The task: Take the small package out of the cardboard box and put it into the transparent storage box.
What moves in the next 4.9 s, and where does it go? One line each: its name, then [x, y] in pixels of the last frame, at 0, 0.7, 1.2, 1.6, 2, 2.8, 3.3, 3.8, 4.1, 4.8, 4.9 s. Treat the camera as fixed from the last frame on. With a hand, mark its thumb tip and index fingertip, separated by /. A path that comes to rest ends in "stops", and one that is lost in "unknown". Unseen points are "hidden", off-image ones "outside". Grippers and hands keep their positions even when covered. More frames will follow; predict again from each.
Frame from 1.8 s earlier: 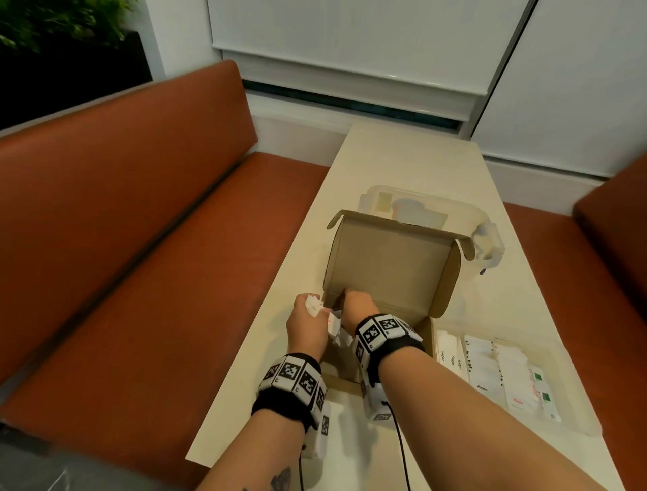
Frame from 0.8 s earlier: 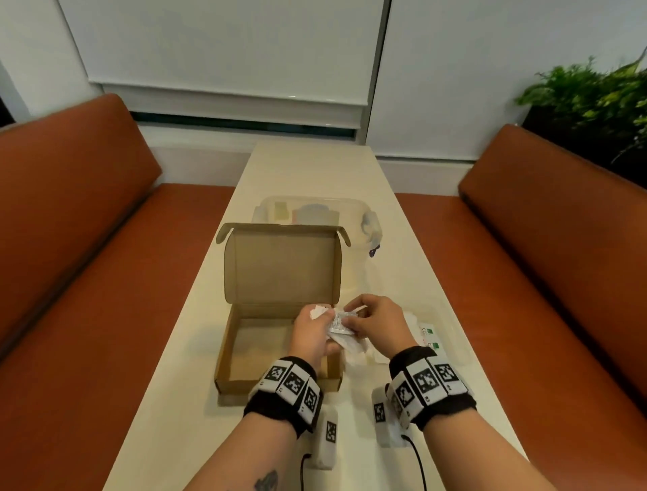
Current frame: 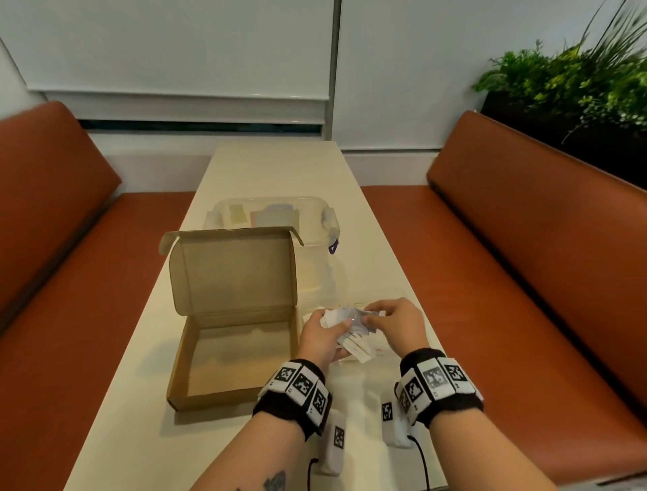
white and green Stevia sachet: [356, 320] [352, 319] [358, 322] [373, 324] [412, 308] hidden hidden hidden hidden hidden hidden
white and green Stevia sachet: hidden hidden hidden hidden [348, 321] [346, 323] [356, 322] [365, 304] [369, 311] [399, 328] [398, 329]
left hand: [349, 321]/[339, 312] [337, 314]/[340, 312] [337, 312]/[338, 311] [356, 323]/[351, 315] [342, 325]/[334, 317] [342, 326]/[335, 320] [350, 323]/[345, 315] [350, 314]/[345, 310] [356, 318]/[349, 308] [347, 318]/[342, 313] [347, 318]/[342, 313]
right hand: [364, 316]/[364, 312] [364, 317]/[363, 317] [371, 325]/[369, 319] [381, 319]/[381, 313] [422, 310]/[414, 301] [399, 320]/[393, 330] [347, 305]/[342, 301] [372, 293]/[376, 294] [377, 304]/[386, 304] [415, 329]/[413, 329] [415, 333]/[411, 332]

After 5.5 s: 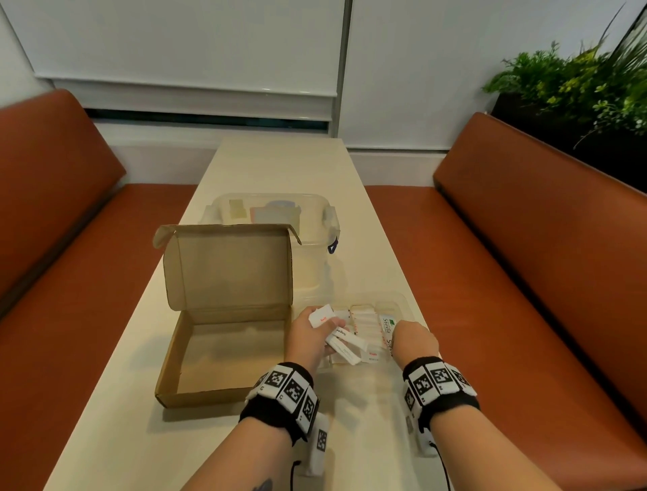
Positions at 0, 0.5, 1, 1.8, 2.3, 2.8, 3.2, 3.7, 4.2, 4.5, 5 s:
bunch of small white packets: [339, 335] [331, 329] [300, 323] [276, 321] [283, 324] [291, 320] [277, 318] [275, 319] [279, 322] [297, 323] [319, 332]
white sugar stick packet: hidden [342, 331] [336, 310] hidden hidden hidden hidden hidden hidden hidden hidden
white sugar stick packet: hidden hidden [315, 336] [294, 335] [299, 339] [306, 334] [319, 314] [323, 334] [320, 338] hidden hidden
left hand: [339, 318]/[330, 310] [331, 313]/[326, 307] [304, 313]/[295, 302] [277, 309]/[270, 300] [287, 313]/[280, 302] [297, 313]/[296, 302] [286, 315]/[282, 304] [282, 315]/[280, 304] [287, 315]/[285, 306] [313, 321]/[304, 308] [321, 324]/[324, 319]
right hand: [405, 337]/[398, 340] [344, 318]/[343, 324] [352, 319]/[353, 319] [332, 333]/[326, 329] [332, 337]/[322, 326] [312, 341]/[314, 336] [330, 319]/[332, 321] [323, 339]/[318, 334] [323, 339]/[319, 326] [324, 317]/[319, 311] [339, 321]/[339, 320]

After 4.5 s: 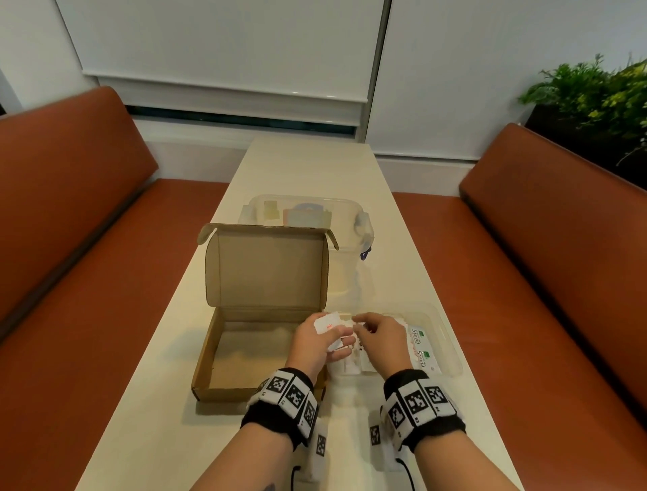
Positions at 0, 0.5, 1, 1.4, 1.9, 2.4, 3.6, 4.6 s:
bunch of small white packets: [330, 328] [352, 338] [351, 336] [351, 336] [358, 338] [355, 340] [359, 341] [370, 342]
small white sachet: hidden [363, 331] [409, 356] hidden hidden hidden hidden hidden
small white sachet: hidden hidden hidden hidden hidden [377, 334] [402, 358] hidden
left hand: [347, 327]/[337, 313] [354, 331]/[358, 325] [352, 330]/[361, 324] [353, 331]/[361, 324] [366, 336]/[362, 324] [356, 329]/[368, 332] [357, 326]/[372, 331] [384, 352]/[380, 336]
right hand: [357, 323]/[351, 317] [372, 329]/[373, 328] [418, 353]/[416, 353] [410, 357]/[407, 357] [386, 332]/[392, 337] [392, 326]/[390, 327] [404, 353]/[405, 355] [375, 334]/[375, 334]

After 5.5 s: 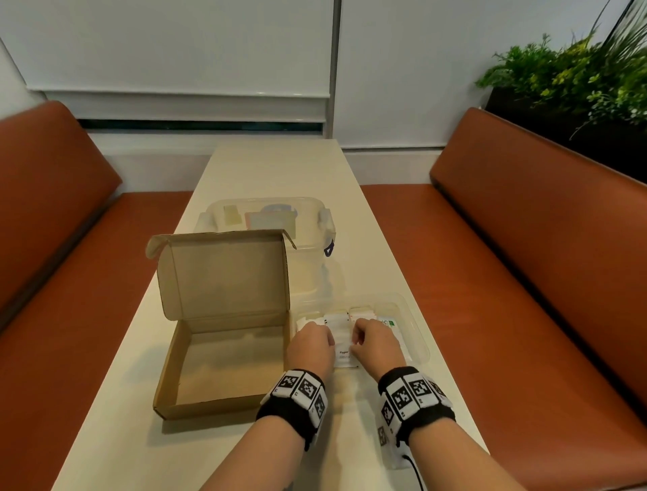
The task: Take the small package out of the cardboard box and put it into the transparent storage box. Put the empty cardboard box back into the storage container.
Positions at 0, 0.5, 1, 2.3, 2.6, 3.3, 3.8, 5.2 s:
brown cardboard box: [226, 325] [226, 325] [226, 325] [224, 311] [215, 310] [203, 302] [212, 291] [243, 299]
left hand: [326, 339]/[333, 342] [328, 340]/[330, 338] [277, 299]/[275, 313] [146, 356]/[157, 350] [138, 356]/[155, 341] [131, 311]/[143, 302] [133, 298]/[145, 294] [155, 268]/[192, 276]
right hand: [360, 345]/[355, 343] [356, 345]/[349, 347] [321, 322]/[321, 325] [279, 296]/[287, 289] [250, 285]/[276, 245] [263, 290]/[255, 264] [273, 273]/[256, 252] [302, 296]/[292, 273]

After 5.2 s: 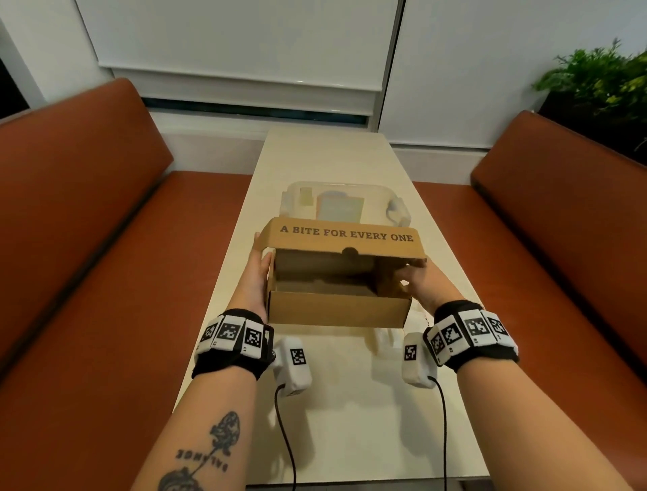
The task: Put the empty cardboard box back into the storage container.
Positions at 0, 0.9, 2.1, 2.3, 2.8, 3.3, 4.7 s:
brown cardboard box: [342, 271] [341, 269] [356, 267] [359, 256] [356, 194] [349, 180] [340, 214]
left hand: [275, 234]/[294, 247] [278, 252]/[288, 254] [310, 250]/[297, 253] [313, 239]/[298, 239] [316, 171]/[305, 173] [309, 169]/[300, 164] [329, 214]/[320, 199]
right hand: [393, 275]/[389, 252] [396, 245]/[381, 230] [409, 252]/[398, 250] [412, 246]/[402, 245] [405, 190]/[395, 194] [394, 167]/[384, 171] [353, 219]/[352, 208]

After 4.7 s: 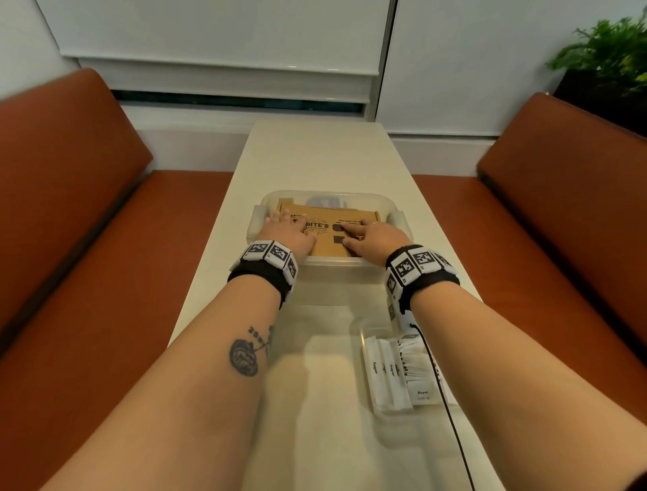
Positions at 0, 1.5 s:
left hand: [313, 231]/[302, 211] [316, 215]/[310, 204]
right hand: [343, 237]/[342, 221] [357, 228]/[354, 220]

